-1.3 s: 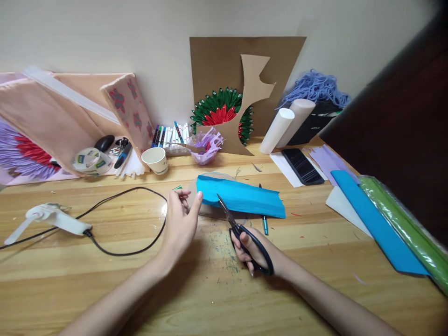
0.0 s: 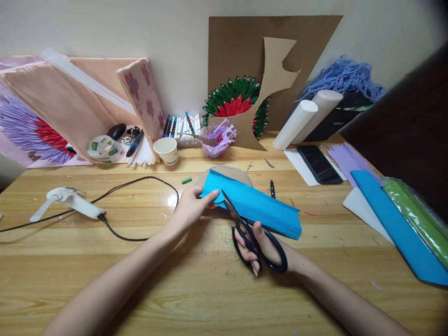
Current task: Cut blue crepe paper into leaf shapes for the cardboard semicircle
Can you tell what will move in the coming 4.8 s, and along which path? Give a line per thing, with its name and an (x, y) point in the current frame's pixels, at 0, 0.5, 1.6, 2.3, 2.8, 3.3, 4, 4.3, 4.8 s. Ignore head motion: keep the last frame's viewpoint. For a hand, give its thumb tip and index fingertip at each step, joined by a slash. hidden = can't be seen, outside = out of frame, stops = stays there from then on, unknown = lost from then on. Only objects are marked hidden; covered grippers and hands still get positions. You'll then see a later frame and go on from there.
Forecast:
black-handled scissors: (242, 227) (242, 225) (243, 194) (240, 184) (239, 187) (235, 184) (236, 174) (229, 174) (227, 177)
folded blue crepe paper sheet: (252, 203) (251, 200) (238, 149) (218, 149) (212, 159) (205, 169) (199, 166) (194, 166) (193, 168)
left hand: (224, 191)/(220, 199) (224, 189)/(221, 196) (211, 134)/(210, 147) (204, 138)/(197, 152) (196, 137)/(191, 153) (196, 141)/(189, 156) (185, 124)/(186, 141) (187, 127)/(186, 145) (184, 127)/(184, 145)
right hand: (256, 222)/(241, 247) (248, 231)/(243, 240) (267, 223)/(242, 219) (303, 214)/(243, 218) (295, 222)/(248, 215) (301, 210)/(248, 214) (273, 201)/(248, 203) (277, 200)/(236, 207) (262, 203)/(230, 203)

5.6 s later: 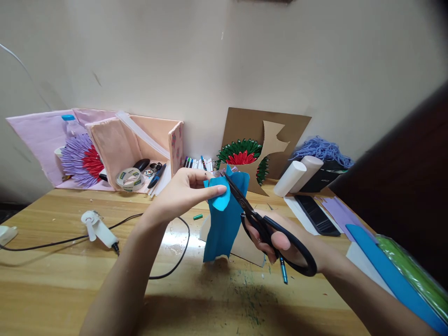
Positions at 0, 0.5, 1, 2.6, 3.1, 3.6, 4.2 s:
black-handled scissors: (255, 218) (256, 219) (295, 206) hidden hidden hidden (389, 194)
folded blue crepe paper sheet: (224, 215) (225, 213) (232, 214) hidden hidden (308, 237) (294, 228)
blue paper leaf: hidden hidden (222, 189) (266, 201) (272, 203) hidden hidden
left hand: (227, 190)/(221, 197) (226, 188)/(221, 195) (230, 184)/(226, 191) (265, 200)/(262, 201) (271, 193)/(271, 192) (308, 196)/(294, 197) (311, 206)/(294, 208)
right hand: (287, 242)/(259, 242) (278, 243)/(262, 240) (249, 221)/(268, 214) unknown

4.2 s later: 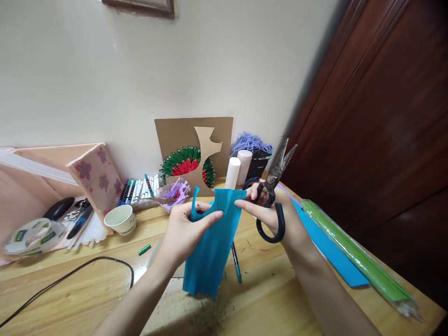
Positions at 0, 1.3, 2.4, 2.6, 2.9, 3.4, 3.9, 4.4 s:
black-handled scissors: (270, 185) (262, 196) (243, 210) (210, 232) (201, 237) (202, 232) (203, 231) (201, 242)
folded blue crepe paper sheet: (212, 243) (168, 192) (152, 189) (129, 185) (146, 189) stops
left hand: (223, 213)/(215, 218) (212, 203)/(213, 200) (181, 192)/(180, 196) (160, 185)/(159, 191) (177, 189)/(176, 194) (181, 190)/(180, 195) (181, 189)/(181, 194) (173, 193)/(172, 194)
right hand: (236, 200)/(252, 199) (226, 201)/(241, 205) (226, 212)/(222, 230) (212, 226)/(194, 255) (211, 234)/(186, 269) (219, 232)/(198, 263) (217, 237)/(201, 265) (204, 252)/(202, 265)

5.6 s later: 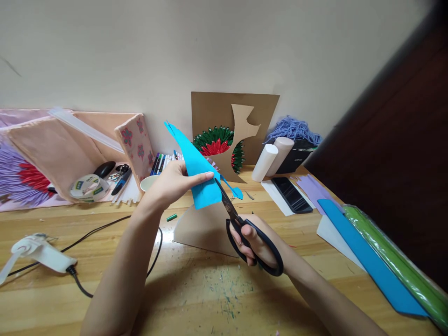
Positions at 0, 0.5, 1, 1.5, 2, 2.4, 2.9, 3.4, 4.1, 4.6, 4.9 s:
black-handled scissors: (237, 221) (237, 219) (236, 221) (234, 221) (234, 221) (236, 221) (248, 219) (240, 217) stops
folded blue crepe paper sheet: (195, 163) (203, 173) (204, 176) (207, 175) (206, 176) (222, 164) (211, 173) (220, 167) (227, 169) (237, 173) (245, 167)
left hand: (216, 176)/(213, 176) (219, 184)/(216, 184) (220, 190)/(215, 187) (221, 194)/(216, 192) (215, 195)/(213, 194) (216, 180)/(205, 189) (211, 181)/(198, 189) (213, 183)/(203, 190) (216, 183)/(202, 191) (224, 186)/(218, 171) (226, 184)/(219, 169)
right hand: (242, 226)/(237, 239) (258, 220)/(237, 242) (248, 220)/(238, 243) (255, 219)/(237, 245) (240, 223)/(238, 243) (253, 225)/(235, 243) (272, 220)/(252, 250) (267, 212)/(246, 248) (267, 211)/(249, 250) (265, 212)/(239, 240) (258, 218)/(241, 238)

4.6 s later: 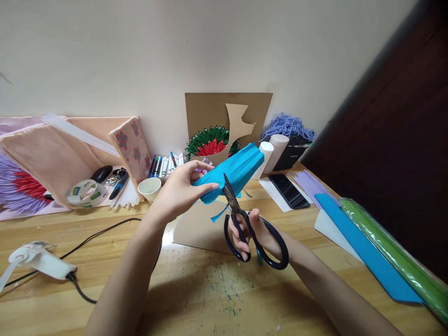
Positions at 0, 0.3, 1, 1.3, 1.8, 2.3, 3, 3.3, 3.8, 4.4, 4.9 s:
black-handled scissors: (236, 211) (237, 213) (235, 220) (234, 224) (233, 225) (237, 219) (240, 218) (238, 217) (239, 219) stops
folded blue crepe paper sheet: (232, 172) (239, 166) (231, 189) (225, 195) (221, 200) (225, 189) (231, 188) (226, 189) (222, 193) (220, 198) (218, 202)
left hand: (220, 185)/(214, 171) (221, 183)/(215, 169) (208, 180)/(208, 166) (210, 183)/(209, 166) (212, 186)/(213, 168) (217, 185)/(211, 170) (219, 177)/(218, 179) (214, 170)/(212, 182) (219, 180)/(213, 186) (213, 179)/(211, 186) (215, 186)/(203, 198)
right hand: (260, 210)/(237, 238) (253, 215)/(238, 236) (239, 228)/(237, 239) (257, 228)/(238, 248) (245, 230)/(238, 247) (243, 232)/(237, 238) (257, 232)/(241, 238) (255, 232)/(240, 239) (268, 229)/(239, 244) (241, 233)/(239, 240) (250, 237)/(241, 241)

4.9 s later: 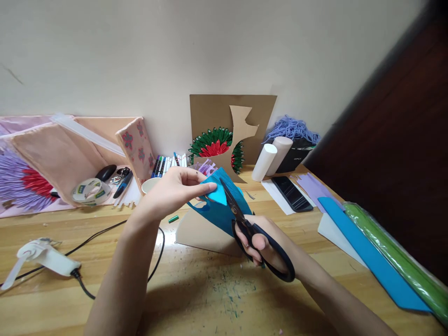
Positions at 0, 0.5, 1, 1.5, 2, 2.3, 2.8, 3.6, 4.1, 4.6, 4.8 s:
black-handled scissors: (242, 222) (245, 222) (244, 217) (234, 208) (222, 204) (226, 203) (253, 187) (333, 223) (362, 226) (332, 226) (323, 228)
folded blue crepe paper sheet: (223, 203) (224, 205) (215, 210) (200, 211) (193, 205) (191, 206) (203, 211) (306, 209) (324, 233) (300, 247) (291, 254)
blue paper leaf: hidden hidden hidden hidden hidden hidden (191, 182) (212, 164) (241, 189) (253, 191) (253, 191)
left hand: (220, 187)/(208, 199) (224, 186)/(219, 197) (215, 183)/(206, 197) (198, 173)/(194, 188) (195, 173)/(193, 186) (195, 174)/(185, 189) (200, 172)/(194, 189) (215, 164)/(213, 168) (239, 188)/(237, 184) (305, 246)/(292, 237) (298, 243)/(284, 234)
right hand: (256, 239)/(245, 243) (274, 240)/(246, 247) (271, 237)/(253, 238) (239, 231)/(244, 227) (233, 215)/(228, 228) (215, 220)/(234, 222) (219, 210)/(238, 196) (294, 205)/(291, 189) (321, 217)/(314, 206) (297, 226)/(291, 217) (293, 228)/(284, 216)

